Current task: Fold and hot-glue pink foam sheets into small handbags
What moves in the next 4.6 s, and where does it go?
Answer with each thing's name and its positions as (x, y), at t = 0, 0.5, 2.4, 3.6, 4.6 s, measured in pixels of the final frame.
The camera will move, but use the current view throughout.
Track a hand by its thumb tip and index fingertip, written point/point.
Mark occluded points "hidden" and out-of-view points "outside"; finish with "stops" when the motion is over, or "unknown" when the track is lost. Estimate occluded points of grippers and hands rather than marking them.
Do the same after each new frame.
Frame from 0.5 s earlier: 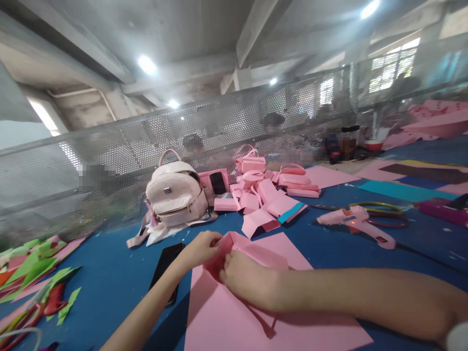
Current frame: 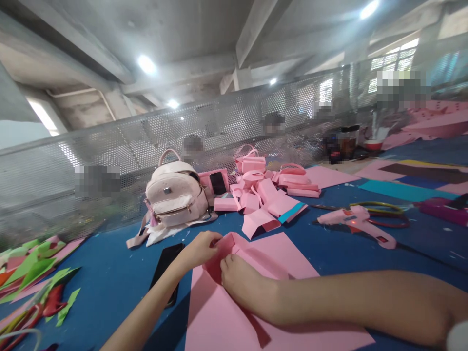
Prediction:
folded pink foam bag piece: (245, 253) (249, 253) (243, 259) (230, 294) (245, 244)
left hand: (216, 247)/(221, 252) (219, 246)/(220, 253) (211, 248)/(214, 253) (211, 247)/(222, 246) (223, 232)/(217, 234)

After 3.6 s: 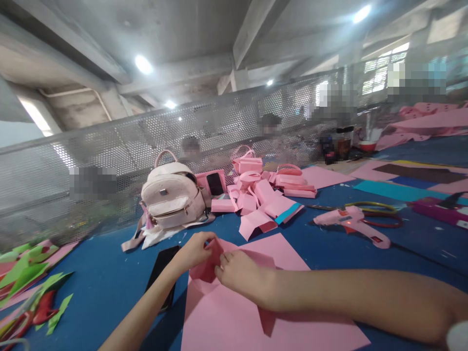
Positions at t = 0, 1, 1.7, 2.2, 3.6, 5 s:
folded pink foam bag piece: (227, 297) (241, 246) (241, 258) (246, 262) (237, 233) (224, 213)
left hand: (207, 250)/(218, 248) (219, 235)/(213, 237) (224, 231)/(227, 248) (227, 232)/(231, 243) (227, 227)/(233, 229) (235, 238)/(228, 207)

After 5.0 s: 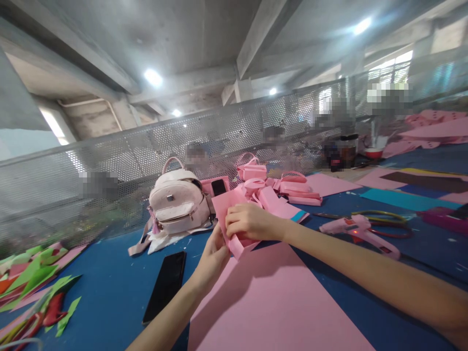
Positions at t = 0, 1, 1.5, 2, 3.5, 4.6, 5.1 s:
folded pink foam bag piece: (230, 219) (235, 225) (233, 221) (227, 216) (229, 212) (226, 210) (228, 206)
left hand: (241, 244)/(234, 213) (235, 238)/(232, 218) (235, 234)/(235, 215) (228, 229)/(232, 221) (221, 231)/(219, 214) (221, 230)/(224, 219) (214, 226)/(208, 207)
right hand: (228, 232)/(230, 239) (245, 216)/(231, 214) (237, 219)/(233, 224) (231, 223)/(232, 227) (223, 232)/(232, 238) (219, 222)/(218, 220) (221, 218)/(223, 218)

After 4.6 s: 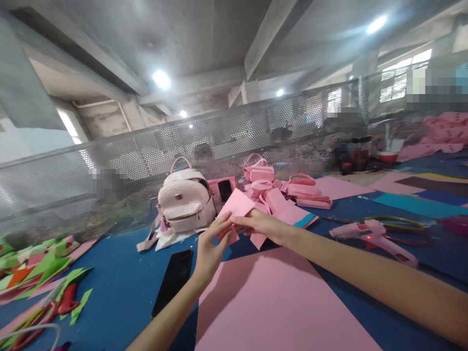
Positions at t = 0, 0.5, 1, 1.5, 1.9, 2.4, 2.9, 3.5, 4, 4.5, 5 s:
folded pink foam bag piece: (236, 210) (237, 207) (239, 209) (232, 207) (235, 205) (250, 246) (255, 250) (256, 249) (259, 244) stops
left hand: (231, 230)/(234, 219) (224, 225)/(217, 207) (223, 228)/(221, 207) (224, 225)/(212, 205) (238, 236)/(233, 212) (246, 276)/(253, 254) (250, 283)/(259, 260) (253, 276)/(259, 264) (249, 270)/(255, 263) (250, 267)/(252, 267) (252, 267)/(255, 267)
right hand: (229, 221)/(227, 220) (231, 218)/(232, 218) (231, 220)/(232, 222) (231, 219)/(237, 221) (233, 217)/(244, 219) (258, 247)/(265, 255) (261, 263)/(262, 271) (261, 265)/(264, 273) (258, 259)/(258, 266) (257, 262)/(254, 265) (260, 249)/(260, 264)

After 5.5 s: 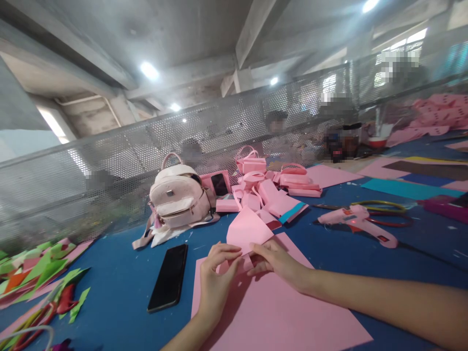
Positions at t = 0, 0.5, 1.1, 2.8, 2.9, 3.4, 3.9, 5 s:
folded pink foam bag piece: (247, 236) (248, 236) (248, 239) (243, 237) (243, 231) (237, 248) (227, 270) (235, 265)
left hand: (240, 256)/(242, 259) (241, 262)/(245, 251) (243, 270)/(242, 253) (226, 259)/(207, 229) (221, 254)/(205, 227) (229, 238)/(239, 216) (228, 321)/(246, 266) (256, 308)/(258, 281)
right hand: (246, 244)/(243, 255) (245, 249)/(254, 262) (247, 251)/(251, 250) (250, 254)/(251, 252) (252, 249)/(249, 245) (252, 243)/(246, 241) (249, 257)/(245, 262) (262, 263)/(253, 254)

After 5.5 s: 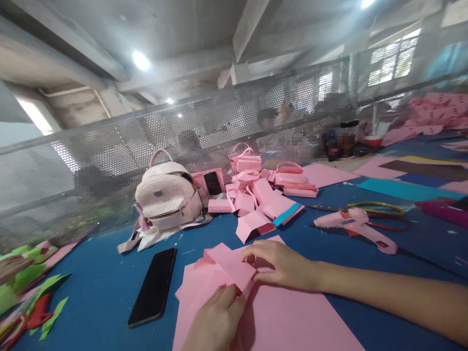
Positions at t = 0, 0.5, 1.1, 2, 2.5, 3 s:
folded pink foam bag piece: (223, 275) (225, 257) (236, 261) (214, 265) (217, 270) (216, 270)
pink hot glue gun: (353, 221) (353, 221) (353, 221) (353, 221) (335, 234) (275, 270)
left hand: (233, 320)/(247, 304) (224, 274)/(229, 282) (230, 270)/(235, 278) (202, 271)/(210, 275) (205, 281)/(210, 298) (208, 285)/(213, 300)
right hand: (255, 279)/(245, 265) (248, 279)/(238, 251) (253, 275)/(239, 243) unknown

